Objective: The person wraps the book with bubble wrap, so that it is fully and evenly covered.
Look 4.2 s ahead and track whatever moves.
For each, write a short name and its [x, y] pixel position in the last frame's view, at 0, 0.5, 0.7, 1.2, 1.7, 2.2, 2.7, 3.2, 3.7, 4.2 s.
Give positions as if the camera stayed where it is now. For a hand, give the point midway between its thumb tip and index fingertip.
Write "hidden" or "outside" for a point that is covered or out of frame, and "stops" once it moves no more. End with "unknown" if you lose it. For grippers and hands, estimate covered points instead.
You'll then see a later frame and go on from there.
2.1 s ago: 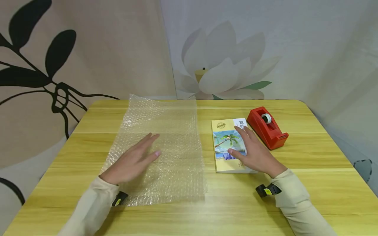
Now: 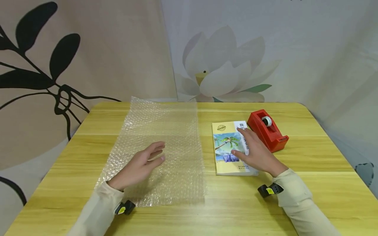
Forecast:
left hand: [162, 149] [145, 155] [136, 154] [112, 154] [110, 165] [109, 170] [107, 172] [107, 172] [107, 170] [112, 165]
right hand: [231, 140] [226, 138] [223, 137] [216, 131] [205, 124] [193, 121] [188, 121] [187, 122] [186, 124] [195, 125]

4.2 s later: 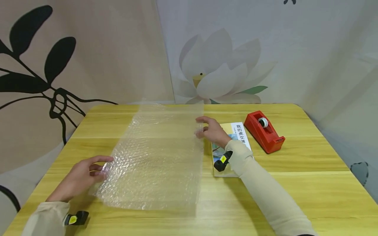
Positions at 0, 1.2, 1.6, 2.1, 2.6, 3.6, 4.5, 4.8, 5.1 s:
clear bubble wrap sheet: [162, 154] [167, 150] stops
left hand: [108, 169] [118, 151] [121, 141] [123, 138] [133, 132] [170, 142] [191, 145] [196, 146] [206, 151]
right hand: [192, 127] [203, 139] [203, 140] [208, 137] [219, 136] [236, 138] [241, 144] stops

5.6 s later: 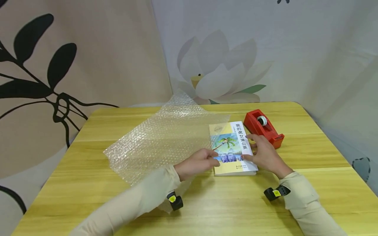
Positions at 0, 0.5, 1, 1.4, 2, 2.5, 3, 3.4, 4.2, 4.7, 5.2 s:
paperback book with palm tree cover: [231, 147] [232, 147] [232, 148] [234, 149] [236, 148] [238, 145] [241, 138] [232, 135] [204, 139] [190, 138] [175, 136]
left hand: [216, 159] [221, 162] [226, 160] [225, 156] [224, 155] [226, 150] [223, 146] [211, 144] [186, 151] [172, 150] [158, 147]
right hand: [240, 147] [239, 151] [238, 153] [240, 152] [244, 152] [244, 150] [248, 144] [238, 139] [212, 142] [197, 141] [183, 142]

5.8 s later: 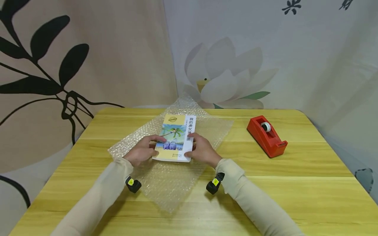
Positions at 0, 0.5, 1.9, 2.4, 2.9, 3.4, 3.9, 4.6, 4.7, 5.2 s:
clear bubble wrap sheet: [174, 150] [174, 150] [174, 150] [174, 150] [174, 150] [175, 148] [173, 142] [174, 139] stops
left hand: [158, 148] [159, 147] [159, 148] [160, 148] [158, 147] [154, 149] [150, 151] [151, 151] [152, 150] [155, 144]
right hand: [182, 145] [182, 145] [182, 148] [183, 154] [183, 181] [171, 177] [169, 165] [172, 146] [172, 145] [182, 133]

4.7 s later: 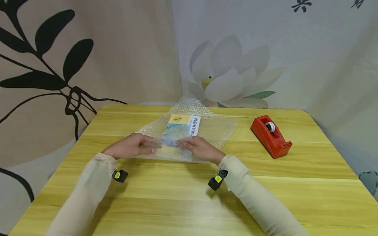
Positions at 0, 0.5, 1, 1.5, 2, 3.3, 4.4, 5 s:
left hand: [156, 148] [158, 142] [159, 143] [158, 141] [160, 140] [167, 110] [178, 106] [180, 115]
right hand: [176, 143] [186, 132] [177, 149] [176, 151] stops

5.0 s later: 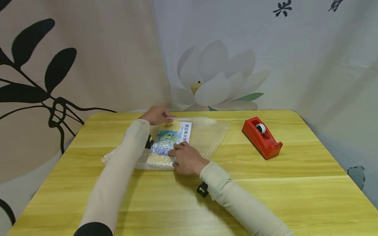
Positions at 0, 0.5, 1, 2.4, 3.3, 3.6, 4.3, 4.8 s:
left hand: [170, 120] [170, 135] [169, 138] [155, 135] [116, 144] [107, 145] [136, 155] [146, 157]
right hand: [167, 159] [168, 159] [168, 157] [175, 147] stops

